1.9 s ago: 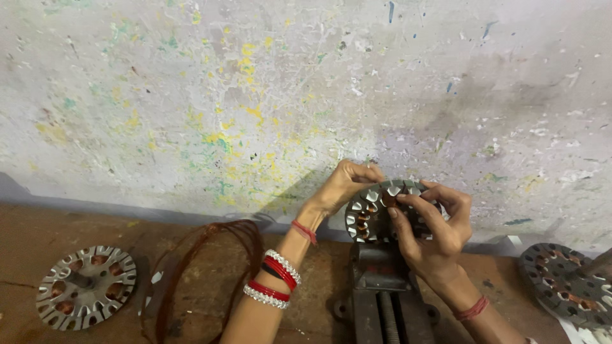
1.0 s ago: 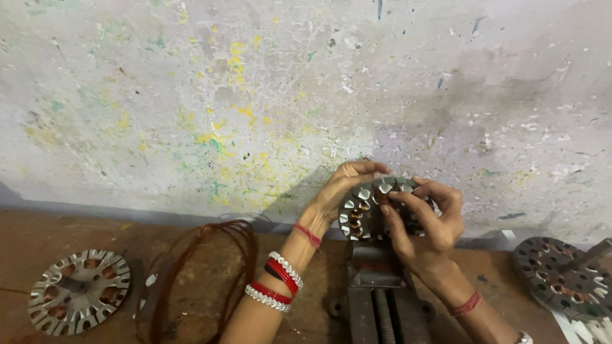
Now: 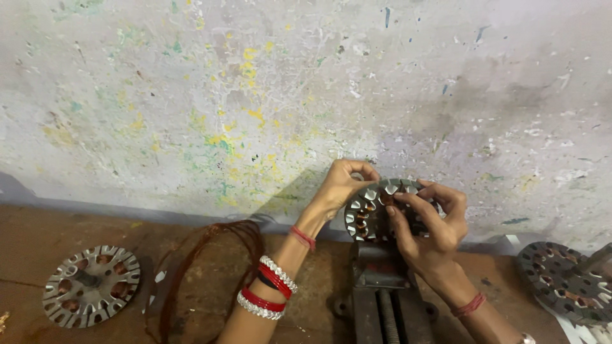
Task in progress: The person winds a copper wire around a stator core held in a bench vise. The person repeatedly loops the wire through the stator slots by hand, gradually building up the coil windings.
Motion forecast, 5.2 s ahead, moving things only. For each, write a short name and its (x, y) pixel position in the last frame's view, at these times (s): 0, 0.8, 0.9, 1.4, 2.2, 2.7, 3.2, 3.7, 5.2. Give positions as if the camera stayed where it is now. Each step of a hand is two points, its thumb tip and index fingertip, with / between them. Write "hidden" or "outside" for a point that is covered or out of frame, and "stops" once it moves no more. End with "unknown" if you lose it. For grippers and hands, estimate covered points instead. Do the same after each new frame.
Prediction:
left hand: (381, 183)/(379, 182) (380, 195)/(388, 191) (381, 195)/(390, 193) (381, 181)/(389, 192) (372, 190)/(381, 186) (375, 193)/(380, 192) (367, 198)/(377, 183) (376, 191)/(381, 186) (376, 185)/(381, 184)
right hand: (393, 205)/(403, 193) (393, 204)/(403, 192) (393, 204)/(403, 192) (391, 204)/(401, 192) (394, 204)/(404, 193) (394, 204)/(404, 193) (393, 204)/(404, 193) (393, 203)/(404, 192) (413, 203)/(422, 194)

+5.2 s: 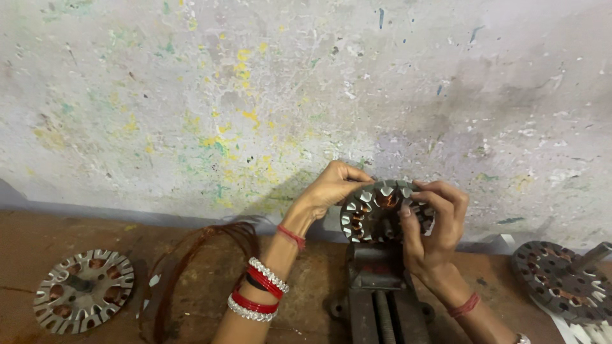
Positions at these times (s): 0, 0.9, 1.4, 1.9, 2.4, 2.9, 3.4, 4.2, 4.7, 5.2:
left hand: (373, 187)/(377, 186) (376, 188)/(378, 184) (378, 191)/(385, 188) (376, 200)/(385, 197) (372, 190)/(382, 183) (371, 190)/(381, 189) (357, 162)/(364, 150) (406, 218)/(409, 183) (402, 197)/(399, 201) (401, 193)/(399, 198)
right hand: (409, 206)/(418, 196) (410, 200)/(422, 187) (400, 201)/(418, 172) (395, 204)/(404, 175) (394, 208)/(399, 197) (389, 205)/(395, 194) (447, 179)/(431, 177) (427, 227)/(420, 193) (421, 243)/(418, 227) (423, 239)/(414, 224)

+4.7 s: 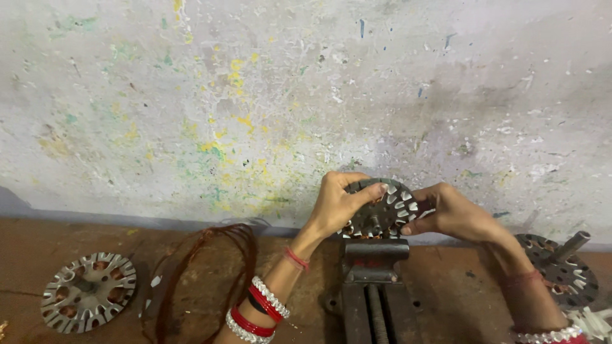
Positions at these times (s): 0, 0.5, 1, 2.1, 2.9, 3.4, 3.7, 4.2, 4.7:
left hand: (382, 189)/(381, 193) (382, 186)/(380, 191) (379, 188)/(378, 186) (372, 246)/(357, 203) (371, 244)/(358, 204) stops
right hand: (404, 232)/(401, 218) (405, 228)/(397, 215) (403, 227)/(397, 212) (385, 256)/(405, 219) stops

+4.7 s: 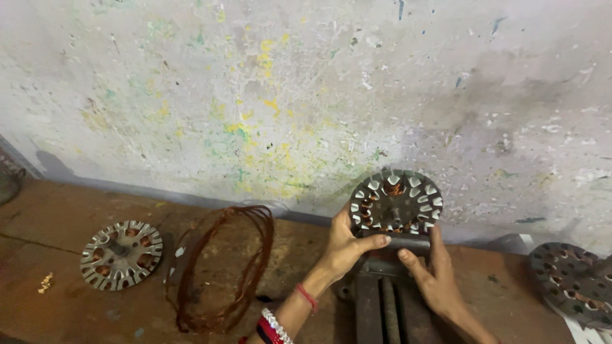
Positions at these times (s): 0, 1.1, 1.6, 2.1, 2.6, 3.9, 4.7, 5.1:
single loop coil of copper wire: hidden hidden hidden hidden (224, 267) (231, 150) (313, 175) (296, 176)
left hand: (388, 240)/(379, 201) (265, 203)/(259, 208) (258, 238)/(250, 239) (182, 309)/(184, 310) (206, 323)/(199, 304) (238, 104)/(237, 115) (296, 123)/(308, 123) (293, 127)/(309, 121)
right hand: (402, 250)/(427, 221) (397, 256)/(418, 221) (396, 254)/(416, 222) (397, 255)/(423, 224) (398, 256)/(422, 225) (397, 255)/(419, 223) (405, 254)/(440, 214) (392, 195)/(400, 169)

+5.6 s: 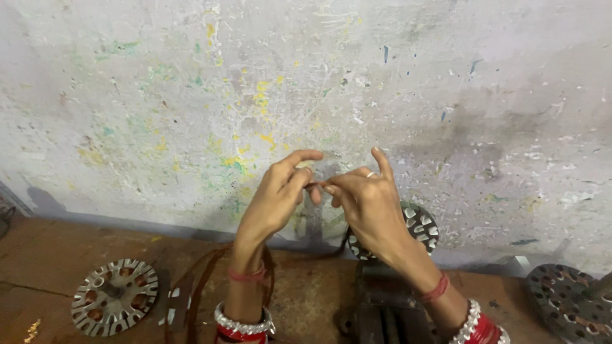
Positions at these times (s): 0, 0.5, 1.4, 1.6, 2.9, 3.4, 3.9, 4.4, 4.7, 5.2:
single loop coil of copper wire: (311, 218) (340, 217) (401, 182) (396, 179) (378, 266) (384, 270) (390, 274) (371, 242) (354, 217) (341, 212)
left hand: (307, 170)/(322, 158) (330, 196)/(336, 173) (324, 178)/(333, 146) (323, 174)/(330, 147) (377, 202)/(387, 200) (378, 196)/(384, 200) (385, 217)/(383, 223) (338, 170)/(353, 161) (278, 151)/(287, 140) (263, 152)/(267, 145)
right hand: (331, 190)/(325, 185) (408, 184)/(404, 162) (488, 164)/(474, 158) (484, 166)/(471, 163) (427, 197)/(405, 193) (416, 209)/(404, 222) (411, 212)/(398, 222) (408, 222)/(396, 216) (416, 220)/(409, 221) (415, 209)/(400, 194)

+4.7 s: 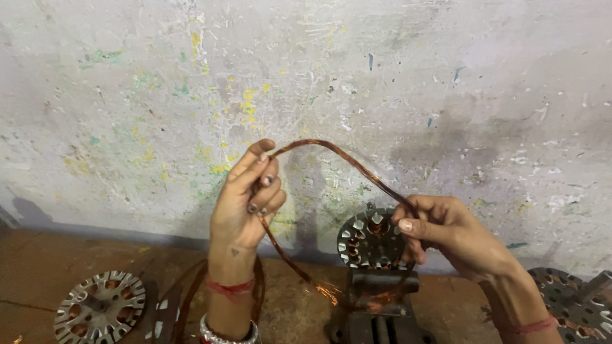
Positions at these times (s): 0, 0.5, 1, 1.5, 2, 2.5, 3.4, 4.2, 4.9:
single loop coil of copper wire: (339, 224) (328, 217) (346, 217) (342, 221) (352, 226) (340, 210) (349, 200) (404, 204) (427, 182)
left hand: (262, 158)/(271, 147) (250, 158)/(253, 151) (285, 175)/(288, 164) (274, 166)/(285, 155) (294, 169)/(304, 181) (270, 157)/(283, 173) (264, 170)/(274, 178) (315, 201)/(337, 190) (344, 185)/(351, 177)
right hand: (401, 226)/(395, 226) (400, 214)/(387, 200) (407, 210)/(400, 181) (415, 209)/(400, 187) (426, 196)/(407, 183) (413, 222)/(411, 191) (441, 202)/(434, 173) (475, 190)/(471, 173) (506, 179)/(496, 166)

